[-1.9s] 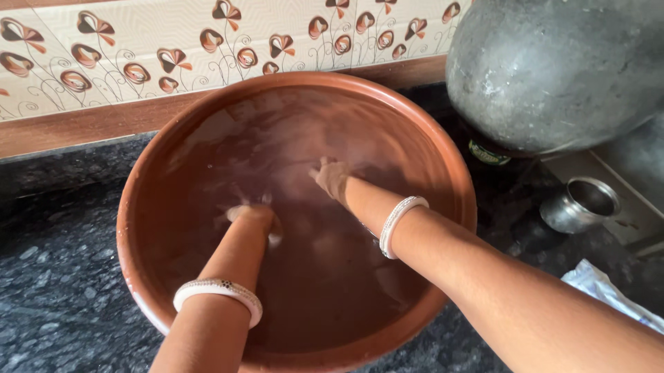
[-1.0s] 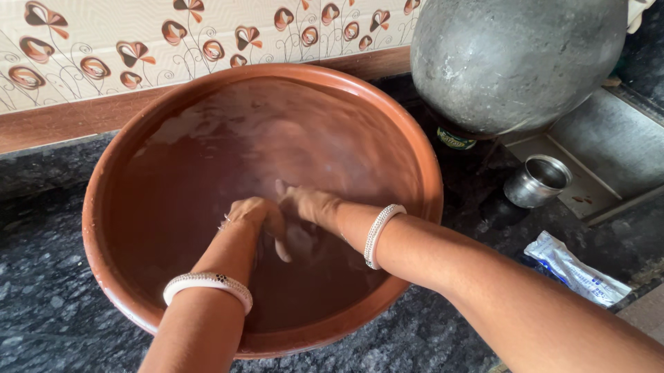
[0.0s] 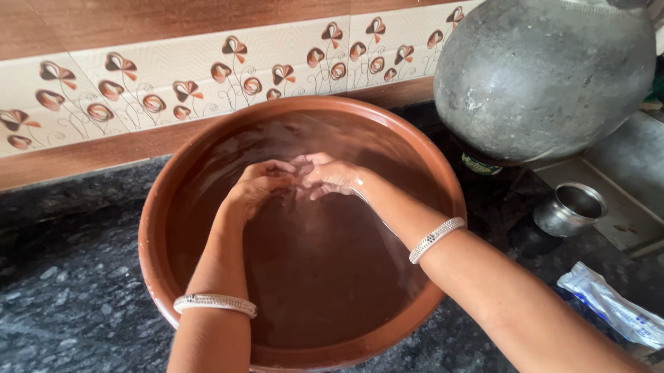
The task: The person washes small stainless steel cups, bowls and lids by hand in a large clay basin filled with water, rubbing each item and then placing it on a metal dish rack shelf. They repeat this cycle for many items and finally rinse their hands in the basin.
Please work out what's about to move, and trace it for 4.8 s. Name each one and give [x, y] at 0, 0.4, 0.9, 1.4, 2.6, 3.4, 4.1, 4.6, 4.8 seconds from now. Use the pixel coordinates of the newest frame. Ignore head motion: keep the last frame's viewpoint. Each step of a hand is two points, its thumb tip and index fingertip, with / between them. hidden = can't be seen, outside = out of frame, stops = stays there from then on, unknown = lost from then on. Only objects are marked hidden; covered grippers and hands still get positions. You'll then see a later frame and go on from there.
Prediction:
left hand: [295, 180]/[295, 170] [284, 169]/[280, 149] [286, 183]/[266, 150] [283, 232]/[258, 185] [289, 230]/[283, 217] [286, 214]/[280, 202] [259, 160]/[266, 167] [254, 155]/[257, 159] [253, 178]/[242, 182]
right hand: [308, 181]/[294, 166] [292, 174]/[283, 157] [285, 187]/[289, 155] [340, 203]/[334, 182] [278, 262]/[274, 252] [305, 204]/[308, 200] [271, 160]/[264, 174] [259, 144]/[250, 150] [258, 164]/[251, 172]

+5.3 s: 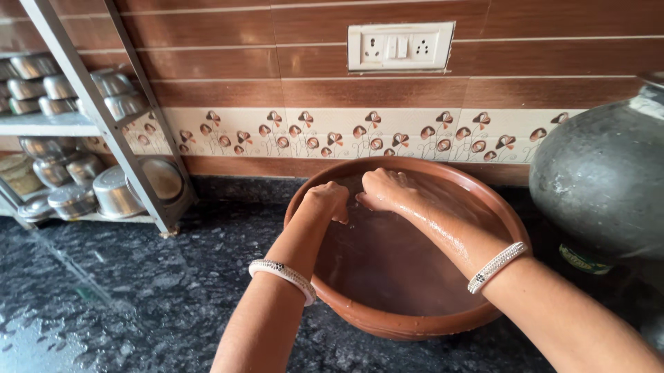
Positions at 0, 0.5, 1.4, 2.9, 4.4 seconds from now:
left hand: [344, 224]/[339, 206] [324, 202]/[328, 188] [317, 243]/[308, 220] [171, 223]/[183, 190] [84, 317]/[124, 270]
right hand: [359, 200]/[373, 196] [358, 190]/[365, 198] [350, 210]/[349, 205] [199, 199]/[203, 190] [161, 295]/[176, 260]

